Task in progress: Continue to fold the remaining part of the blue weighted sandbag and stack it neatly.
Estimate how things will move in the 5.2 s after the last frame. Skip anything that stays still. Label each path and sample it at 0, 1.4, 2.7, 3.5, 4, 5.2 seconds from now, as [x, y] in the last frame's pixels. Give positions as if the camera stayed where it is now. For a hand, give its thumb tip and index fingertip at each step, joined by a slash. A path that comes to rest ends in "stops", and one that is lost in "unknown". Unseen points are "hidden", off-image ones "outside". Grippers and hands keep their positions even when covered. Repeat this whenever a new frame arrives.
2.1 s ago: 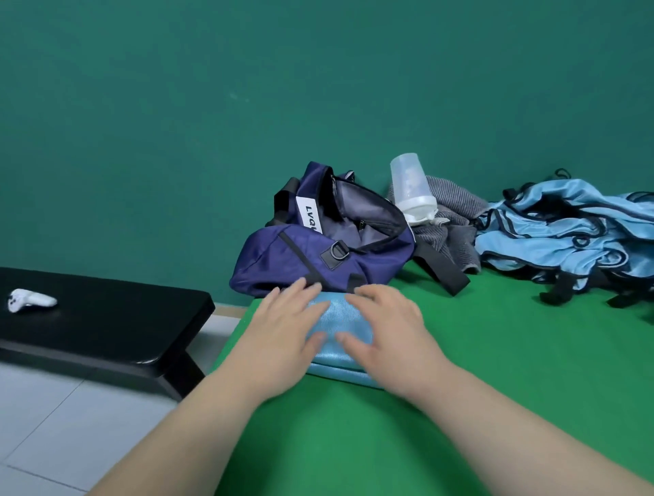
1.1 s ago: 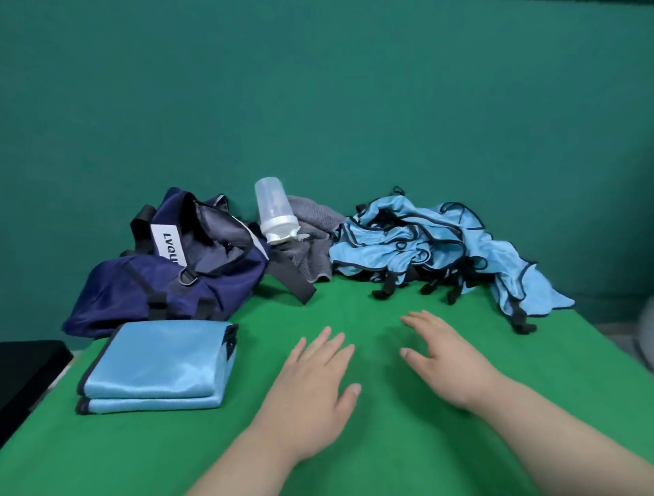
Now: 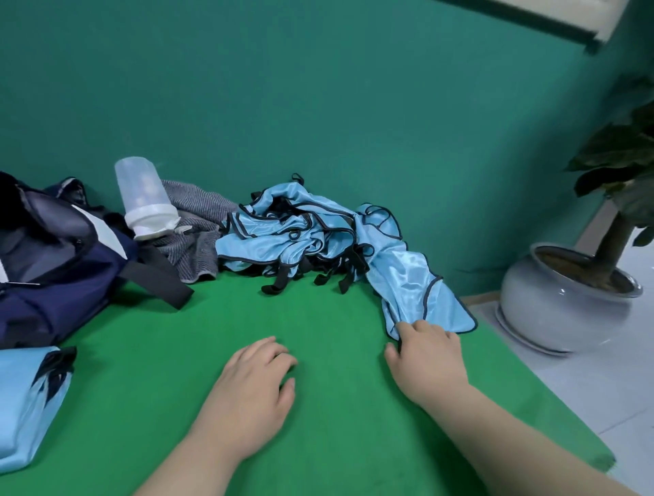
light blue vest with black trim and straps: [407, 278] [379, 377] [277, 424] [276, 435] [278, 438] [260, 423]
left hand: [295, 381]/[299, 363] outside/[366, 424] outside outside outside [82, 458]/[93, 449]
right hand: [391, 340]/[397, 336] [395, 432]/[370, 435] [305, 478]/[286, 472] outside outside [321, 440]/[323, 444]

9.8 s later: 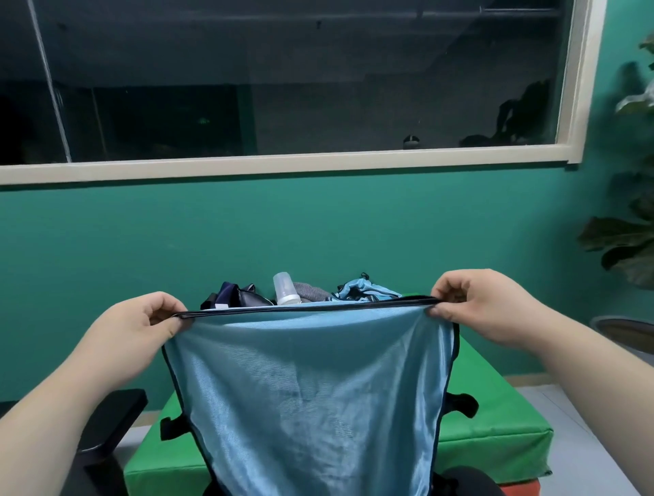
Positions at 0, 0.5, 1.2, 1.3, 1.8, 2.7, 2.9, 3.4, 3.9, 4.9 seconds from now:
light blue vest with black trim and straps: [315, 407] [326, 366] [347, 315] [347, 334] [351, 335] [347, 237] [360, 297] [372, 411] [375, 410] [366, 399]
left hand: [184, 321]/[193, 311] [209, 269]/[213, 273] [225, 198]/[227, 199] [231, 229]/[231, 232] [254, 266]/[257, 267] [267, 228]/[268, 228] [273, 310]/[274, 309] [269, 406]/[268, 403] [288, 370]/[290, 367] [329, 361]/[331, 358]
right hand: [427, 311]/[435, 307] [438, 261]/[447, 258] [471, 208]/[482, 200] [468, 236]/[478, 227] [438, 262]/[445, 255] [436, 199]/[436, 195] [456, 279]/[456, 273] [486, 380]/[480, 373] [463, 361]/[461, 363] [393, 356]/[393, 351]

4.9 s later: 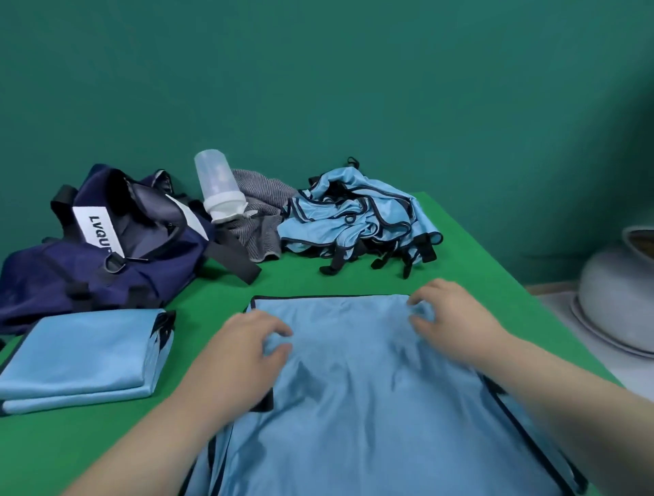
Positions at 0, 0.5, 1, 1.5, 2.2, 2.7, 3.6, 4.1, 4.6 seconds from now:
light blue vest with black trim and straps: [363, 409] [378, 413] [353, 422] [353, 427] [353, 427] [362, 418] [363, 420] [354, 417] [377, 416]
left hand: [291, 341]/[293, 334] outside/[241, 452] [199, 489]/[197, 465] outside outside [221, 457]/[261, 428] [221, 441]/[227, 396] [320, 490]/[336, 447] [387, 479]/[383, 416]
right hand: [411, 317]/[409, 304] [264, 417]/[270, 379] [258, 429]/[269, 378] [261, 429]/[272, 378] [267, 424]/[272, 380] [273, 421]/[275, 380] [273, 421]/[278, 369] [386, 380]/[381, 342] [486, 412]/[493, 385]

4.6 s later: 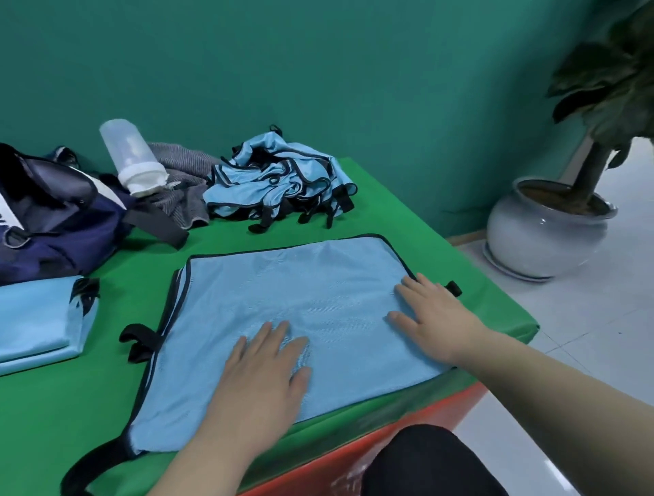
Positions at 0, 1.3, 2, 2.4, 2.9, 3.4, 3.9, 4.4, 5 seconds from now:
light blue vest with black trim and straps: [301, 332] [292, 333] [300, 328] [303, 329] [298, 324] [298, 370] [281, 389] [276, 340] [278, 336]
left hand: [305, 366]/[307, 333] [431, 334]/[428, 302] [261, 466]/[257, 418] [193, 442]/[184, 413] [125, 453]/[149, 424] outside outside [143, 319]/[135, 301] [200, 384]/[207, 369]
right hand: [387, 311]/[398, 296] [468, 336]/[478, 332] [428, 386]/[418, 357] [449, 371]/[434, 351] [460, 354]/[448, 348] [483, 371]/[473, 368] [465, 327]/[462, 329] [368, 269]/[370, 242] [358, 311]/[353, 289]

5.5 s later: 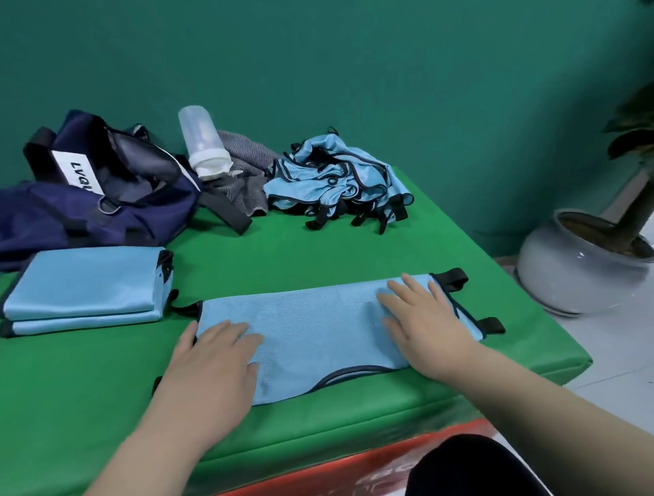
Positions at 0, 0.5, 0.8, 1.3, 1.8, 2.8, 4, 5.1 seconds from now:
light blue vest with black trim and straps: [327, 335] [332, 334] [330, 335] [330, 335] [331, 335] [315, 336] [315, 339] [321, 314]
left hand: [245, 376]/[251, 359] [217, 378]/[206, 389] [224, 411]/[211, 402] [202, 404]/[190, 402] [226, 397]/[216, 364] [175, 401]/[205, 308] [191, 384]/[223, 332] [250, 362]/[248, 284]
right hand: [389, 314]/[377, 294] [255, 354]/[256, 316] [252, 356]/[254, 316] [253, 355]/[254, 315] [253, 355]/[254, 314] [215, 406]/[211, 385] [208, 366]/[210, 363] [327, 248]/[320, 244]

